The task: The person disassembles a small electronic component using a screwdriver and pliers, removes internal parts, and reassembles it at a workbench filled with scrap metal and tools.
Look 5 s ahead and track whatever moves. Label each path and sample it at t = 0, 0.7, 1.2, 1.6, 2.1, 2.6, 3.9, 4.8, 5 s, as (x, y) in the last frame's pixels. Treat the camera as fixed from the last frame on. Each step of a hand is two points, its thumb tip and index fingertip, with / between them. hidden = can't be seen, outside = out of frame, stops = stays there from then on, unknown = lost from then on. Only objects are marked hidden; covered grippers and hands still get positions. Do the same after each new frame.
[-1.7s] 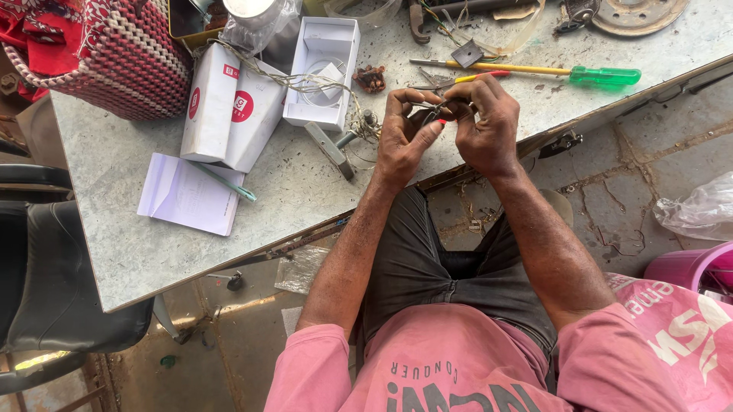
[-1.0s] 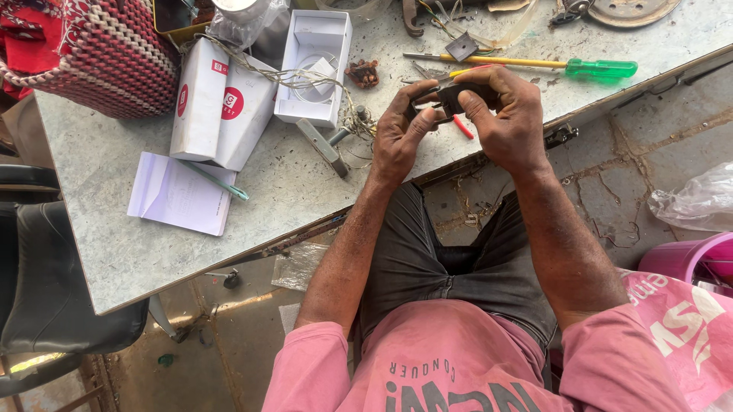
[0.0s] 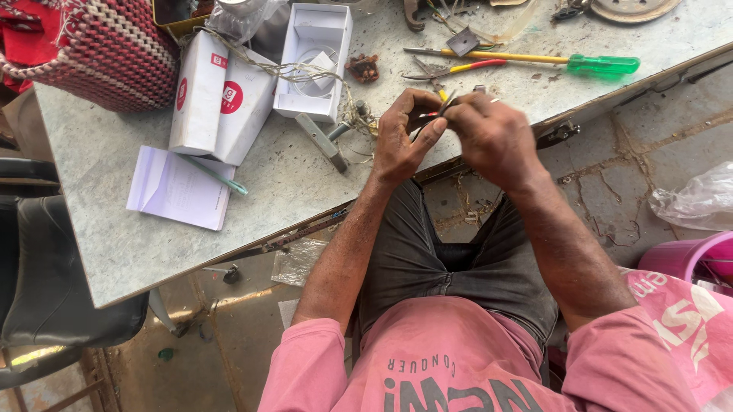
metal belt buckle with dark leather tab: (431, 113) (440, 110) (442, 101) (422, 112) (414, 106) (416, 104) (429, 103) (425, 106) (426, 111)
pliers with red and yellow handles: (441, 79) (441, 79) (441, 79) (441, 79) (441, 79) (444, 90) (517, 133) (464, 157) (464, 156)
left hand: (443, 122)/(438, 108) (434, 102)/(438, 107) (436, 93)/(440, 98) (430, 107)/(432, 100) (418, 106)/(423, 101) (416, 104)/(421, 99) (430, 108)/(430, 101) (420, 110)/(421, 93) (422, 113)/(425, 99)
right hand: (450, 116)/(451, 112) (442, 131)/(440, 126) (441, 127)/(445, 120) (452, 106)/(453, 96) (477, 84)/(482, 82) (435, 109)/(447, 65) (537, 155)/(500, 117) (467, 177)/(446, 161) (468, 174)/(448, 161)

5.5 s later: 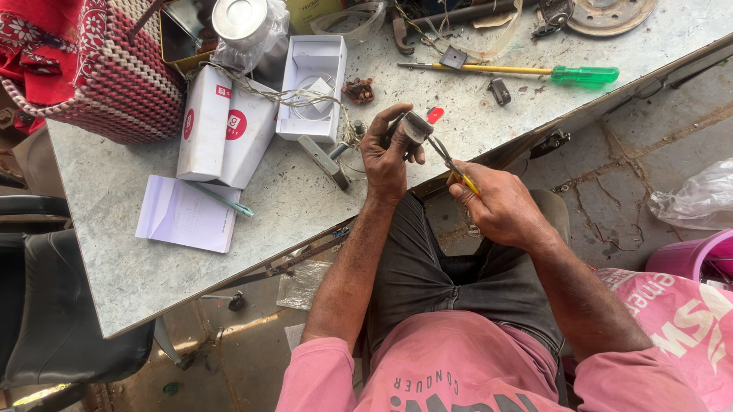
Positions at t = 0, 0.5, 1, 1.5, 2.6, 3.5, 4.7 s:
metal belt buckle with dark leather tab: (408, 130) (411, 129) (419, 129) (416, 139) (454, 144) (454, 154) (424, 159)
pliers with red and yellow handles: (452, 168) (457, 170) (465, 170) (471, 173) (478, 185) (485, 195) (482, 187)
left hand: (407, 127)/(409, 108) (409, 129)/(410, 110) (415, 130)/(417, 110) (423, 141)/(417, 117) (451, 154)/(456, 127) (456, 164)/(464, 139) (434, 156)/(435, 152)
right hand: (452, 187)/(452, 166) (457, 187)/(455, 181) (464, 188)/(467, 187) (466, 192)/(465, 173) (475, 197)/(478, 215) (487, 205)/(469, 223) (475, 201)/(491, 199)

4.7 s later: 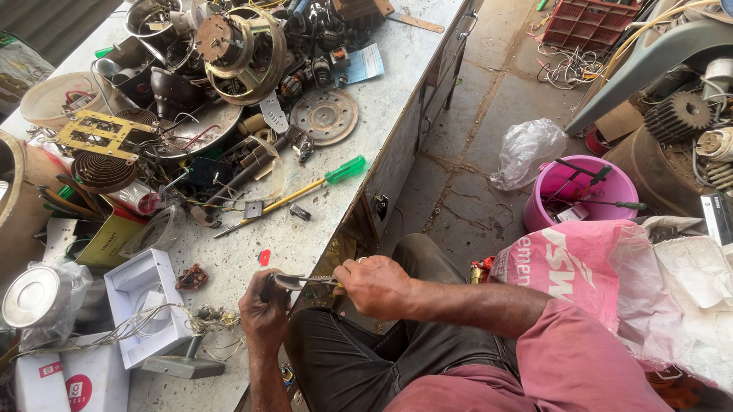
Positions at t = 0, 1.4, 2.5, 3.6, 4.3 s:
metal belt buckle with dark leather tab: (278, 287) (275, 275) (286, 269) (285, 276) (307, 281)
pliers with red and yellow handles: (330, 283) (324, 274) (329, 264) (345, 282) (333, 254)
left hand: (284, 279)/(285, 274) (279, 272)/(289, 267) (293, 270)/(292, 270) (290, 280)/(301, 273) (324, 282)/(313, 285)
right hand: (337, 292)/(349, 282) (337, 282)/(338, 274) (337, 275)/(351, 265) (353, 293)/(348, 281) (319, 275)/(321, 261)

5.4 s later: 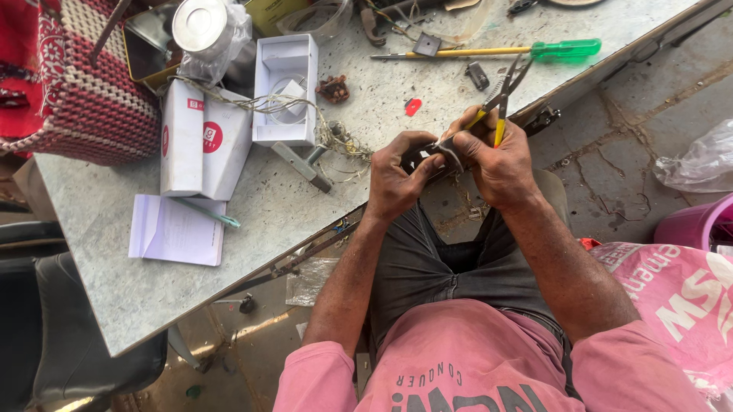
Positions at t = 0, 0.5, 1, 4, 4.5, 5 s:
metal belt buckle with dark leather tab: (435, 157) (436, 142) (423, 135) (409, 108) stops
pliers with red and yellow handles: (500, 100) (502, 85) (472, 66) outside stops
left hand: (442, 158)/(430, 138) (424, 142)/(427, 129) (421, 132)/(419, 125) unknown
right hand: (463, 134)/(463, 120) (453, 123)/(464, 110) (461, 77)/(482, 61) unknown

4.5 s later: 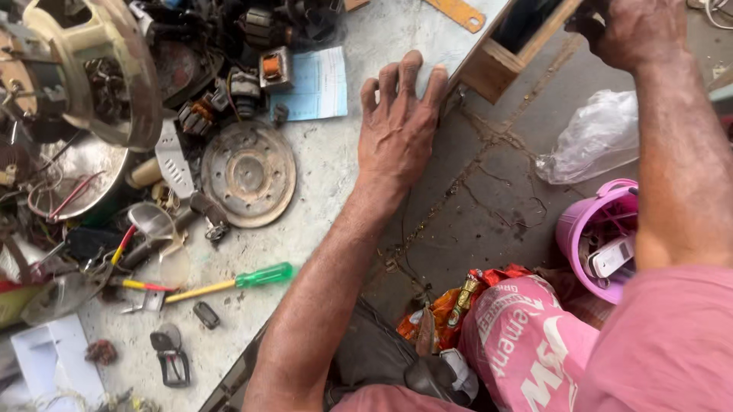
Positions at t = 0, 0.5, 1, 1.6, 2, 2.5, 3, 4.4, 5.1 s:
wooden drawer with metal handle: (529, 32) (543, 24) stops
silver utility knife: hidden hidden hidden hidden hidden outside (453, 340) (319, 373) outside
left hand: (416, 113)/(439, 72) (397, 125)/(411, 88) (408, 132)/(425, 91) (413, 132)/(426, 98) (416, 127)/(425, 99) (420, 124)/(431, 88) (436, 271)/(440, 229) outside outside/(256, 401)
right hand: (583, 29)/(591, 18) (625, 40)/(631, 33) (553, 54)/(571, 36) (551, 55)/(572, 41) (565, 9)/outside (725, 230)/outside (435, 360)/(440, 336) (313, 387)/(311, 373) outside

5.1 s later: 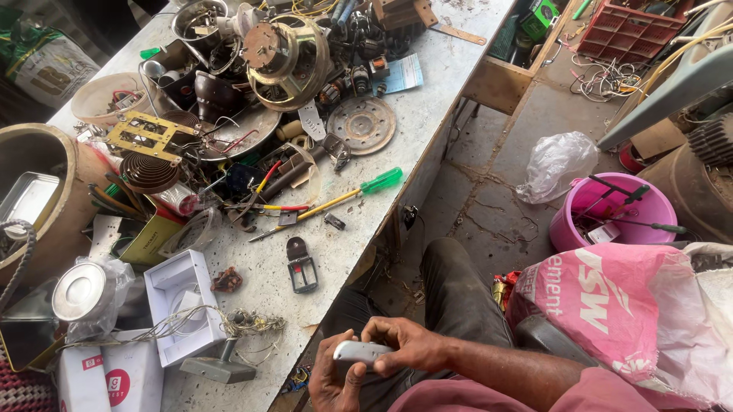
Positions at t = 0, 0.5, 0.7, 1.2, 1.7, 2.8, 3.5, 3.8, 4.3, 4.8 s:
metal belt buckle with dark leather tab: (300, 265) (300, 265) (300, 265) (300, 265) (300, 265) (300, 265) (300, 265) (300, 265) (307, 265) (315, 281)
silver utility knife: (364, 353) (372, 361) (373, 359) (366, 349) (394, 297) (406, 351) (403, 361) (413, 347) (417, 329) (386, 300)
left hand: (361, 359)/(353, 335) (354, 353)/(356, 339) (354, 350)/(360, 341) (356, 352)/(358, 338) (407, 349)/(397, 339) (390, 353)/(389, 345) (380, 356)/(382, 354) (351, 344)/(354, 343) (326, 275)/(288, 269) (328, 296)/(296, 279)
right hand: (379, 363)/(363, 351) (389, 348)/(365, 366) (390, 350)/(365, 367) (393, 343)/(374, 356) (403, 308)/(382, 291) (417, 334)/(400, 364) (417, 369)/(399, 374) (420, 355)/(403, 360) (419, 336)/(405, 341) (387, 309)/(382, 304)

